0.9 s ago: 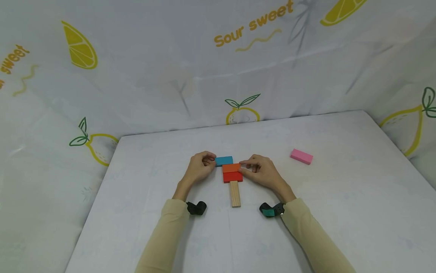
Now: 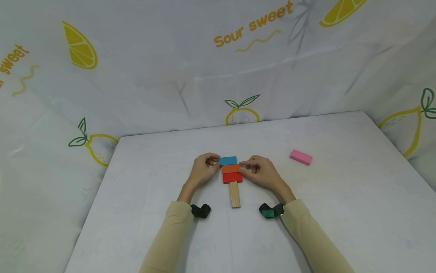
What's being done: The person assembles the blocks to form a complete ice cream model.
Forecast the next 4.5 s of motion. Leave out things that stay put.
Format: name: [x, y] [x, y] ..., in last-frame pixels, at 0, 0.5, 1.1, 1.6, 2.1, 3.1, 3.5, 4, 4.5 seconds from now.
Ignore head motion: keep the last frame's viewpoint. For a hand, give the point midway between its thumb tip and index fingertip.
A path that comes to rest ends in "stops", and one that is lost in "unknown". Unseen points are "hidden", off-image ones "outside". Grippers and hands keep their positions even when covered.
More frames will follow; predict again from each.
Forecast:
right hand: [244, 170] [244, 170] [244, 170] [245, 169] [245, 169] [246, 171] [247, 171] [254, 170] [280, 159]

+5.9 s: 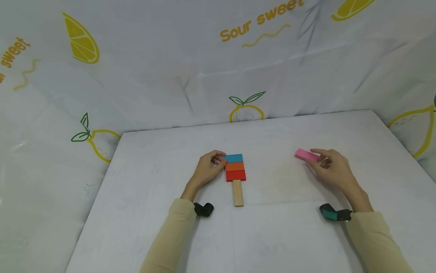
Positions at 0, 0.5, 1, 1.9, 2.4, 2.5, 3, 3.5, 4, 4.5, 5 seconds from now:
pink block: [307, 155] [306, 156] [303, 156] [296, 154] [291, 154] [289, 154] [284, 154] [279, 154] [275, 153] [267, 152] [259, 151]
right hand: [316, 159] [315, 159] [312, 158] [305, 156] [299, 156] [298, 156] [293, 156] [289, 156] [284, 155] [276, 153] [267, 152]

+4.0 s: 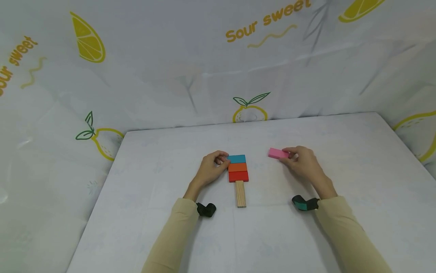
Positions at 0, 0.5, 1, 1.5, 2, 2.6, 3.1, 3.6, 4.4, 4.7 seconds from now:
pink block: [278, 154] [270, 153] [262, 152] [257, 151] [253, 151] [252, 151] [252, 151] [252, 151] [249, 152] [248, 151]
right hand: [287, 157] [279, 155] [271, 154] [266, 152] [262, 151] [261, 152] [260, 151] stops

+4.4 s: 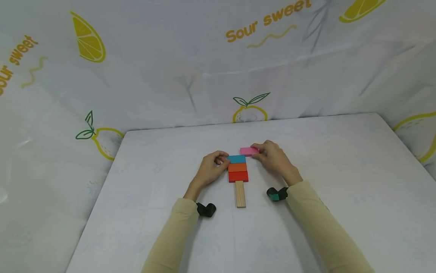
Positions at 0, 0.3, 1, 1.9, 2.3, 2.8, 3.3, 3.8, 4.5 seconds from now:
pink block: [249, 152] [248, 151] [243, 151] [241, 152] [240, 152] [238, 151] stops

